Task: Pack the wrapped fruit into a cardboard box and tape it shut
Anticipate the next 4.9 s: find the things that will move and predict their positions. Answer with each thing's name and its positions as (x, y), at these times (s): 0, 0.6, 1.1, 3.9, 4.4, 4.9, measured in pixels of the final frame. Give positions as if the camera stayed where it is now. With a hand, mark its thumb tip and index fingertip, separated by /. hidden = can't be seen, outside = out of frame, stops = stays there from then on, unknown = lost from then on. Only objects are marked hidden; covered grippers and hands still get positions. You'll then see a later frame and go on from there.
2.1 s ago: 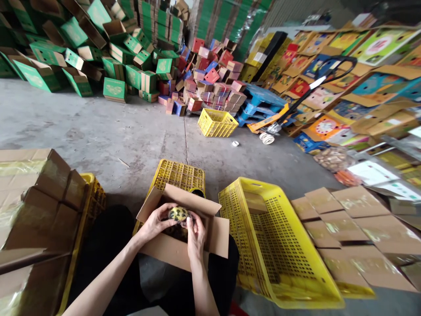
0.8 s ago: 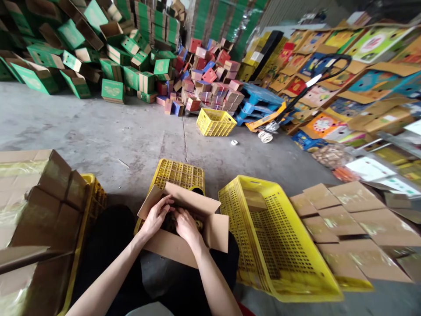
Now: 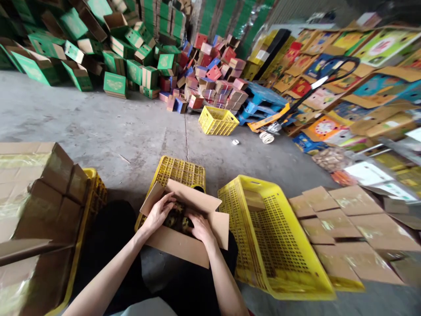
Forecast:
left hand: (173, 203)/(175, 193) (174, 203)/(175, 193) (174, 203)/(176, 194) (155, 221)/(152, 214) (159, 223)/(156, 206) (161, 223)/(158, 207)
right hand: (192, 226)/(187, 216) (196, 233)/(187, 215) (198, 216)/(199, 214) (212, 234)/(208, 232) (210, 229)/(206, 233) (207, 227)/(206, 222)

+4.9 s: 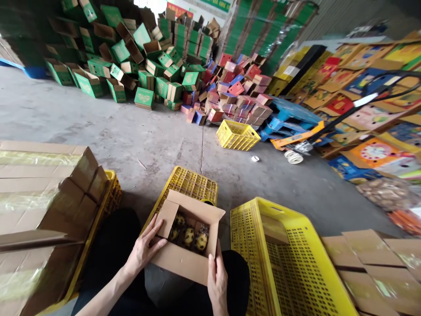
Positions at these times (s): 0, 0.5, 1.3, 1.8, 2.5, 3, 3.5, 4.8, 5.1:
small brown cardboard box: (188, 237) (185, 236) (185, 236) (184, 236) (186, 229) (186, 228) (187, 226) (187, 231) (186, 230)
left hand: (163, 238)/(162, 219) (163, 239)/(162, 221) (163, 236)/(162, 220) (155, 225)/(161, 221) (149, 216)/(161, 222) (159, 227)/(163, 223) (161, 222)/(155, 205) stops
right hand: (212, 254)/(211, 247) (204, 259)/(209, 241) (209, 257)/(208, 240) (214, 266)/(212, 244) (211, 252)/(210, 244) (211, 247)/(212, 238) unknown

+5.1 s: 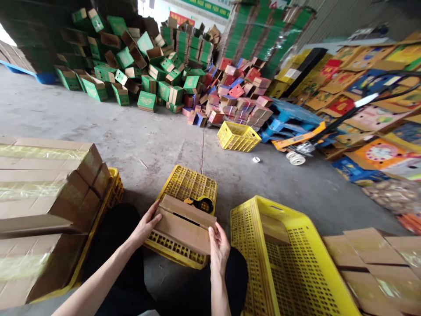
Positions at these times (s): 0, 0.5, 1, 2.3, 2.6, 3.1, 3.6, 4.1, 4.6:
left hand: (161, 213)/(158, 200) (160, 214)/(159, 202) (161, 214)/(159, 204) (164, 215)/(166, 206) (164, 215)/(166, 206) (163, 212)/(157, 196) (190, 250)/(197, 215) (186, 243)/(193, 218) (186, 243)/(191, 218)
right hand: (211, 227)/(214, 222) (210, 228)/(214, 224) (210, 228)/(213, 224) (206, 227)/(202, 221) (194, 230)/(199, 216) (186, 241)/(202, 213) (195, 236)/(198, 217) (217, 217)/(207, 215) (207, 219)/(205, 218)

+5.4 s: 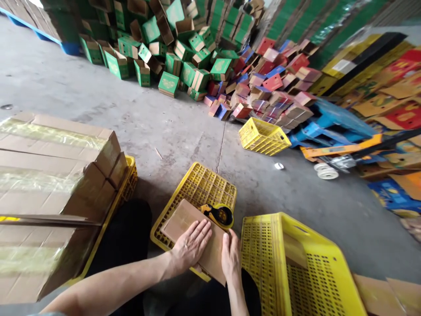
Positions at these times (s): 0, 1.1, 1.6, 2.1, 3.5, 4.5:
yellow tape dispenser: (219, 214) (219, 214) (219, 214) (219, 214) (217, 216) (221, 243)
left hand: (205, 266)/(212, 231) (179, 222)/(175, 207) (179, 222)/(176, 207) (180, 225)/(182, 211) (198, 272)/(204, 235) (198, 274)/(202, 235)
right hand: (226, 234)/(228, 229) (215, 234)/(219, 225) (215, 233)/(218, 225) (214, 234)/(218, 227) (222, 223)/(223, 217) (231, 231)/(224, 239)

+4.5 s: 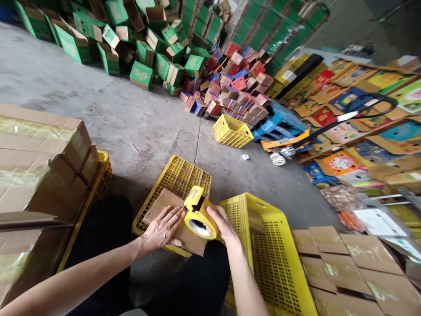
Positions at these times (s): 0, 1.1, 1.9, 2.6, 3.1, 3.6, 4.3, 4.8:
yellow tape dispenser: (201, 217) (194, 218) (192, 218) (190, 217) (189, 217) (193, 220) (184, 216) (183, 215)
left hand: (182, 247)/(185, 215) (177, 197)/(178, 203) (178, 203)/(174, 204) (174, 201)/(172, 202) (172, 198)/(169, 199) (152, 184)/(148, 185) (147, 182)/(148, 182) (148, 185)/(150, 184)
right hand: (208, 204)/(203, 213) (197, 212)/(195, 213) (194, 213)/(193, 214) (191, 214)/(191, 215) (189, 215)/(193, 220) (192, 216)/(195, 222) (179, 210)/(186, 217) (180, 209)/(186, 216)

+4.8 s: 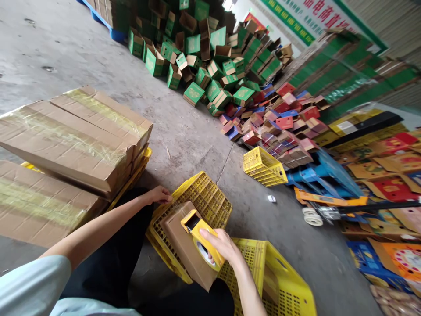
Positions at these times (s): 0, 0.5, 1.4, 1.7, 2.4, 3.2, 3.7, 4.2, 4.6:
yellow tape dispenser: (203, 241) (203, 241) (204, 242) (204, 243) (205, 242) (212, 252) (211, 253) (215, 263) (216, 264)
right hand: (201, 232)/(204, 242) (200, 234)/(205, 242) (201, 228)/(205, 242) (202, 229)/(206, 243) (201, 233)/(206, 243) (208, 241)/(211, 255) (206, 242)/(211, 257) (211, 254)/(215, 266) (211, 251)/(215, 268)

